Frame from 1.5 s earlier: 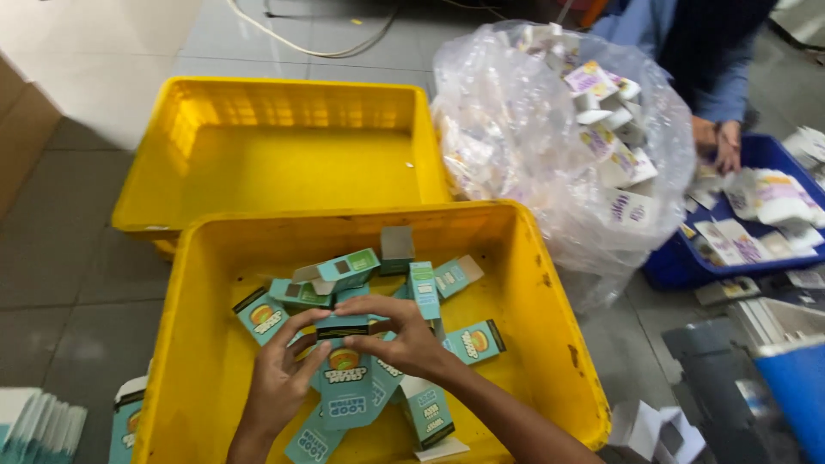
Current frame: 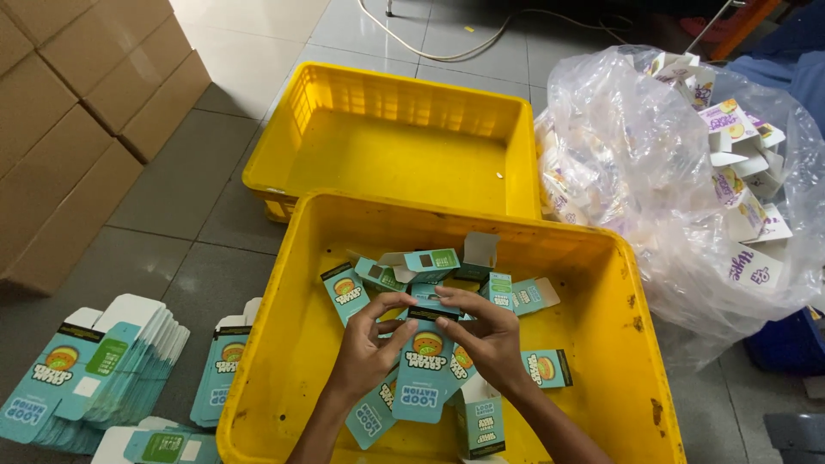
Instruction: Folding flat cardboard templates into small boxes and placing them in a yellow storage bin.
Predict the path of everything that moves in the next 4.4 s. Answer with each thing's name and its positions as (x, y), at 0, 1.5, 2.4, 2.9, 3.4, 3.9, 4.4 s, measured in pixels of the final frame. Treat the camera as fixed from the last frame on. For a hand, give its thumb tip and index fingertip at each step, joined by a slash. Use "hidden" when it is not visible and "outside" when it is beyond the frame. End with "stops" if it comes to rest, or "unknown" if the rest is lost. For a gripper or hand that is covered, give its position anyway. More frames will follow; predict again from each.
teal Loop Nation carton: (425, 365) (425, 370) (437, 271) stops
teal Loop Nation carton: (226, 367) (226, 367) (226, 367) (227, 353) (242, 310) (409, 358) (414, 336)
left hand: (415, 329)/(414, 305) (415, 332)/(419, 311) (201, 283)/(192, 273) (232, 356)/(201, 359) (244, 330)/(241, 314) (419, 387)/(425, 319) (424, 342)/(399, 288)
right hand: (442, 327)/(439, 304) (441, 329)/(444, 319) (483, 281)/(516, 246) (460, 291)/(475, 262) (443, 324)/(440, 311) (411, 356)/(405, 319) (431, 321)/(444, 282)

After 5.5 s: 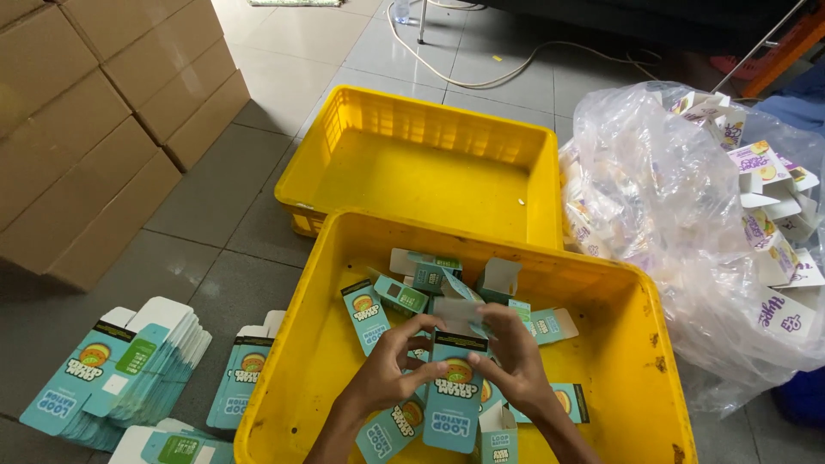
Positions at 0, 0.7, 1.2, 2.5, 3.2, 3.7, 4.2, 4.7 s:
teal Loop Nation carton: (455, 380) (446, 369) (442, 370) (440, 366) (433, 355) (437, 359) (443, 362) (331, 392)
left hand: (445, 371)/(447, 334) (443, 368)/(441, 306) (442, 359)/(447, 311) (459, 391)/(445, 300) (448, 369)/(433, 307) (454, 377)/(439, 314) (466, 377)/(423, 291) (251, 365)/(228, 371)
right hand: (471, 360)/(475, 319) (479, 337)/(470, 317) (457, 360)/(451, 322) (465, 341)/(447, 321) (441, 363)/(452, 315) (449, 360)/(456, 335) (466, 344)/(466, 319) (469, 332)/(483, 298)

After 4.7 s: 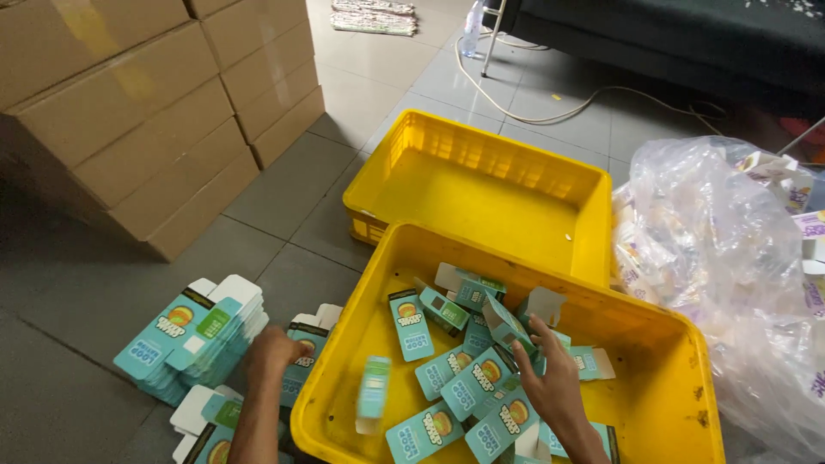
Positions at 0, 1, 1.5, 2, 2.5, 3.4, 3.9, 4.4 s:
teal Loop Nation carton: (302, 354) (289, 308) (497, 351) (497, 354) (510, 342) (491, 340) (507, 348) (510, 345)
left hand: (308, 350)/(287, 353) (281, 316)/(273, 336) (494, 392)/(506, 333) (502, 405)/(512, 368) (494, 404)/(517, 343) (488, 366)/(486, 357) (505, 363)/(478, 295) (523, 347)/(511, 291)
right hand: (516, 351)/(531, 321) (509, 359)/(513, 344) (499, 375)/(510, 335) (497, 370)/(503, 350) (502, 366)/(526, 311) (502, 365)/(532, 343) (520, 346)/(532, 322) (519, 346)/(531, 310)

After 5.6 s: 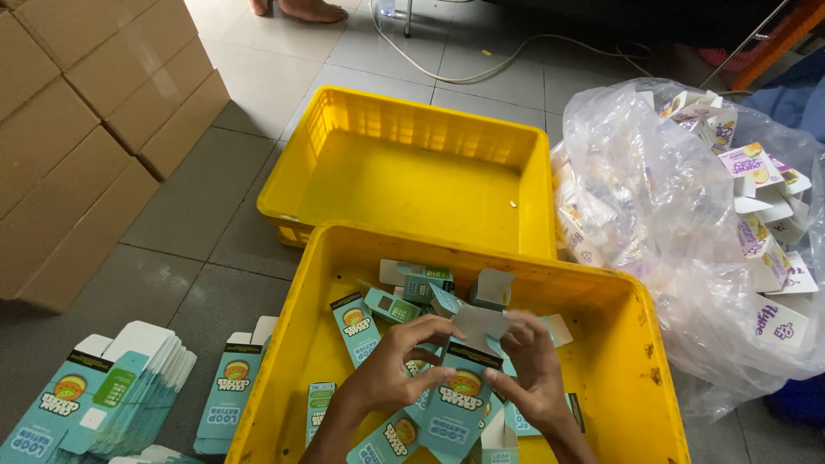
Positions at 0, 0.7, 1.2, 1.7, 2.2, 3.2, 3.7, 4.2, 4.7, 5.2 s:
teal Loop Nation carton: (462, 387) (448, 377) (456, 373) (459, 375) (459, 378) (456, 369) (454, 378) (460, 386) (472, 394) (473, 400)
left hand: (452, 376)/(460, 342) (454, 374)/(460, 321) (456, 371)/(467, 323) (461, 377)/(471, 323) (463, 384)/(475, 336) (452, 353)/(462, 330) (450, 366)/(452, 345) (443, 355)/(445, 341) (474, 376)/(469, 329) (470, 379)/(466, 339)
right hand: (488, 378)/(504, 318) (490, 354)/(484, 331) (496, 354)/(483, 332) (498, 355)/(487, 340) (494, 362)/(489, 351) (479, 367)/(466, 339) (479, 380)/(463, 349) (475, 382)/(468, 350) (494, 365)/(489, 331) (495, 373)/(490, 343)

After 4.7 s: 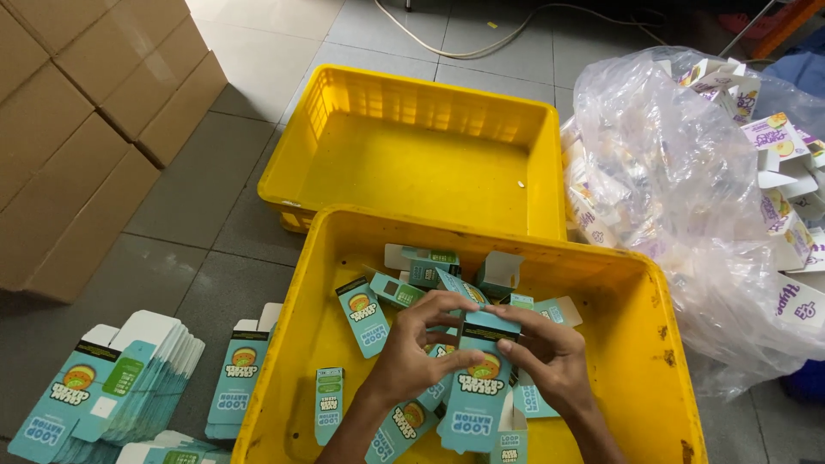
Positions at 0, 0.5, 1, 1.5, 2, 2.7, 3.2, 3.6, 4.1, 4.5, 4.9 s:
teal Loop Nation carton: (480, 380) (480, 384) (486, 384) (499, 381) (498, 381) (487, 346) (514, 406) stops
teal Loop Nation carton: (240, 371) (240, 371) (240, 371) (240, 371) (240, 371) (240, 371) (249, 357) (222, 280) (457, 360) (461, 355) (449, 345)
left hand: (482, 362)/(476, 314) (478, 365)/(474, 325) (481, 361)/(476, 329) (480, 359)/(470, 330) (480, 355)/(471, 337) (384, 294)/(357, 238) (255, 352)/(233, 360) (222, 321)/(219, 334) (463, 393)/(440, 375) (461, 400)/(470, 318) (458, 350)/(446, 305)
right hand: (502, 350)/(497, 316) (503, 358)/(498, 327) (499, 368)/(497, 338) (500, 363)/(493, 339) (499, 356)/(497, 337) (505, 324)/(533, 285) (486, 334)/(496, 297) (491, 335)/(490, 318) (463, 374)/(469, 320) (464, 369)/(478, 323) (473, 365)/(505, 298)

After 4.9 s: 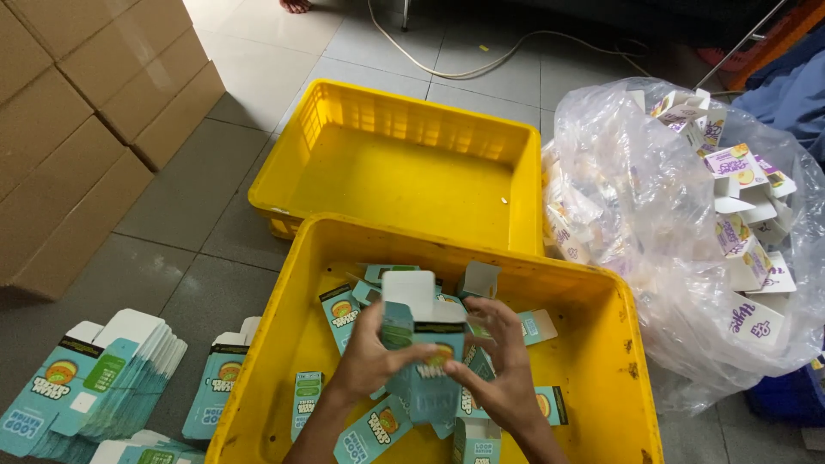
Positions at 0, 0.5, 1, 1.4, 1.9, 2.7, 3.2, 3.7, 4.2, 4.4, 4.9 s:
teal Loop Nation carton: (423, 348) (442, 343) (449, 364) (439, 379) (434, 364) (441, 364) (450, 357) (463, 362) (450, 348) stops
left hand: (431, 352)/(422, 310) (444, 347)/(418, 275) (446, 359)/(454, 299) (440, 360)/(454, 334) (446, 364)/(440, 317) (457, 355)/(458, 312) (463, 358)/(461, 307) (470, 392)/(476, 316) (466, 370)/(458, 296) (463, 368)/(460, 303) (466, 375)/(464, 314)
right hand: (444, 368)/(477, 304) (457, 356)/(474, 299) (469, 367)/(461, 356) (468, 376)/(465, 334) (468, 364)/(462, 340) (479, 358)/(467, 327) (482, 348)/(477, 323) (485, 347)/(487, 340) (455, 360)/(458, 310) (454, 359)/(466, 314) (464, 360)/(471, 331)

